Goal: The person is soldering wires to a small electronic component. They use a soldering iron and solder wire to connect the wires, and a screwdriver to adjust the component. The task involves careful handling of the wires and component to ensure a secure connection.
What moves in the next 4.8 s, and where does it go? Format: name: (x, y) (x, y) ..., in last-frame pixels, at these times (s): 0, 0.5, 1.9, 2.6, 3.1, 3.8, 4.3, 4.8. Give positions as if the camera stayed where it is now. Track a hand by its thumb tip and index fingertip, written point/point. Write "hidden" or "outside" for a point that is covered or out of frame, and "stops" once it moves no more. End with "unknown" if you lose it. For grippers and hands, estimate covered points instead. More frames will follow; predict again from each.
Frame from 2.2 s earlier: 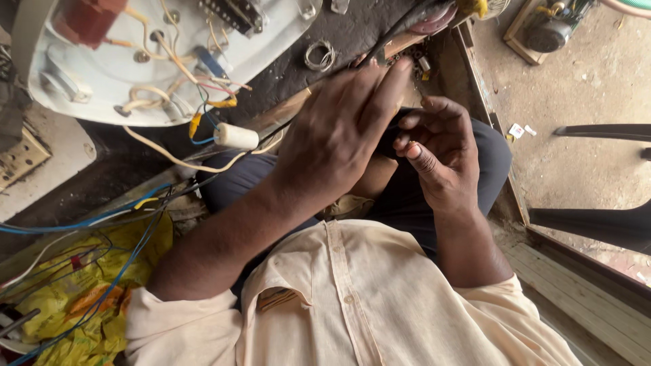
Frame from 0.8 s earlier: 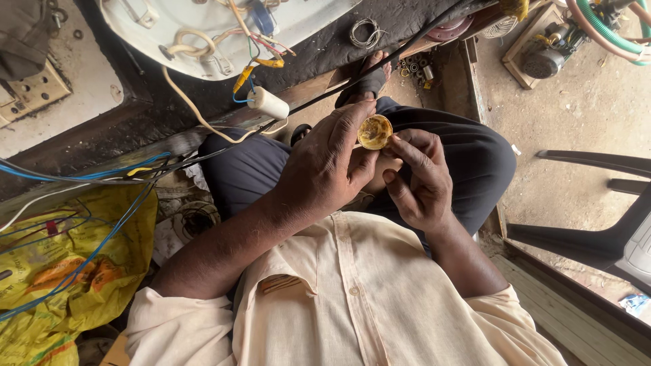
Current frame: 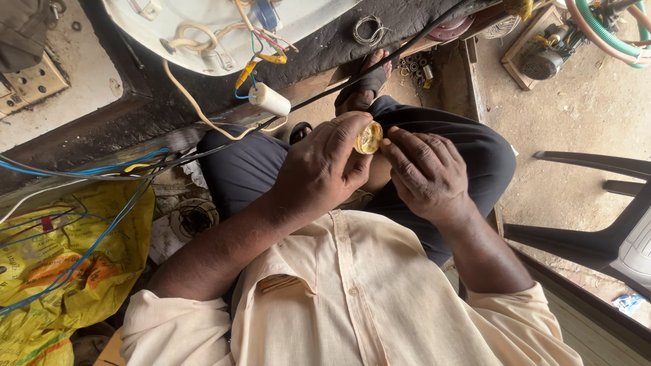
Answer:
small round yellow flux tin: (368, 137) (376, 141) outside stops
soldering iron with wooden handle: hidden hidden hidden hidden (545, 55) (465, 98) (466, 100) (442, 100)
coil of solder wire: (368, 29) (368, 29) (368, 29) (368, 29) (368, 29) (366, 34) (355, 31) (355, 30)
left hand: (372, 153)/(365, 111) (371, 161)/(368, 98) (314, 192)/(308, 162) (317, 197)/(311, 171) (364, 112)/(352, 76) (365, 57)/(353, 36) (361, 51)/(342, 49) (359, 53)/(343, 46)
right hand: (392, 159)/(387, 139) (387, 162)/(403, 118) (425, 13)/outside outside (542, 95)/(577, 57) (489, 133)/(488, 99) (497, 129)/(471, 103) (480, 118)/(462, 105)

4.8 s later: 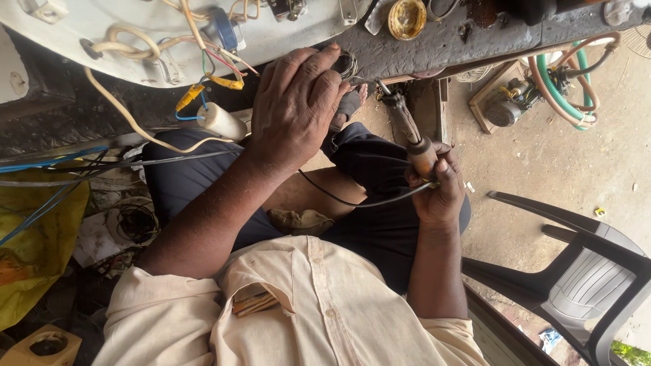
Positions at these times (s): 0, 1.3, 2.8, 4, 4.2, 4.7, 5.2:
coil of solder wire: (346, 64) (345, 65) (346, 64) (347, 65) (347, 65) (346, 64) (353, 48)
left hand: (347, 87)/(333, 79) (346, 89)/(336, 77) (339, 90)/(335, 76) (337, 90)/(337, 77) (339, 90)/(336, 77) (344, 91)/(336, 77) (356, 73)/(344, 58)

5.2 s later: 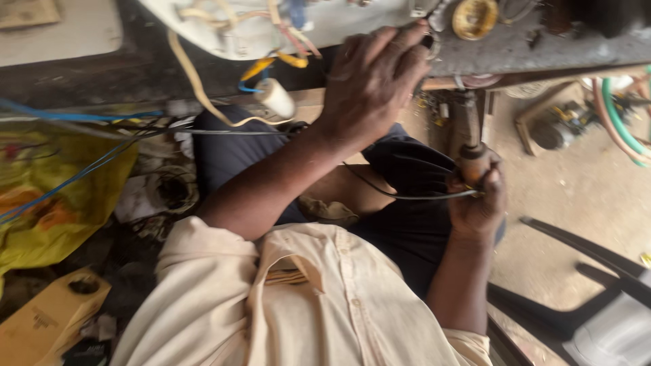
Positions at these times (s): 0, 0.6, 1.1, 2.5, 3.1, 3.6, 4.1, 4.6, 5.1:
soldering iron with wooden handle: (471, 144) (473, 143) (472, 147) (472, 152) (459, 139) (445, 133) (441, 133) stops
thin red wire lead: (296, 42) (296, 42) hidden hidden (349, 27) (356, 35) (355, 36) (355, 39) (350, 39)
left hand: (424, 68)/(418, 50) (344, 119)/(364, 109) (318, 27)/(321, 40) unknown
right hand: (498, 173)/(482, 149) (498, 172)/(482, 153) (497, 175)/(482, 158) (500, 184)/(484, 164) (475, 189)/(515, 168) (455, 183)/(509, 165) (451, 183)/(506, 164) stops

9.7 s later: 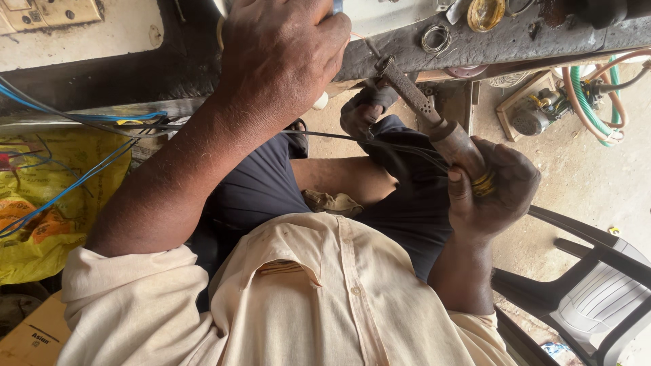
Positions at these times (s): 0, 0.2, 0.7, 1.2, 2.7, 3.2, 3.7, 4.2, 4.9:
soldering iron with wooden handle: (440, 126) (441, 126) (441, 126) (440, 126) (440, 126) (438, 126) (437, 126) (446, 129) (409, 118)
thin red wire lead: (356, 36) (357, 36) (358, 34) (358, 36) (358, 36) (356, 36) (355, 36) (355, 39) (370, 24)
left hand: (336, 40)/(325, 42) (339, 40)/(326, 43) (338, 42)/(327, 43) (337, 42)/(328, 41) (335, 44)/(327, 41) (335, 44)/(327, 43) (334, 44)/(327, 42) (334, 42)/(324, 46) (353, 32)/(354, 21)
right hand: (457, 172)/(505, 151) (457, 173)/(507, 152) (456, 173)/(504, 152) (457, 171)/(504, 152) (456, 171)/(504, 153) (455, 171)/(502, 153) (455, 171)/(502, 151) (462, 173)/(510, 154) (444, 141)/(424, 132)

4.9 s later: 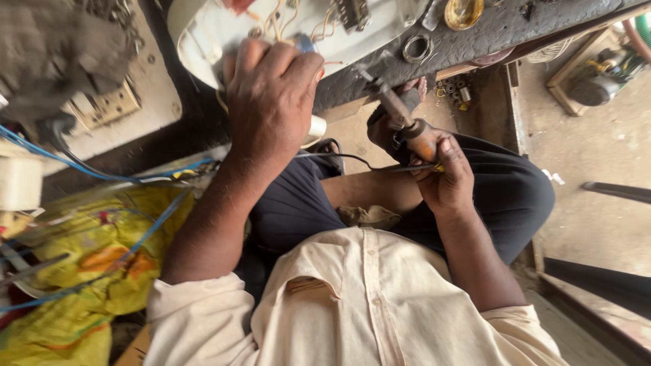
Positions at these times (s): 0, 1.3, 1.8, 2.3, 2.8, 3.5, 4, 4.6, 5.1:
left hand: (319, 72)/(316, 64) (333, 72)/(326, 65) stops
right hand: (449, 140)/(429, 135) (439, 132)/(413, 130) stops

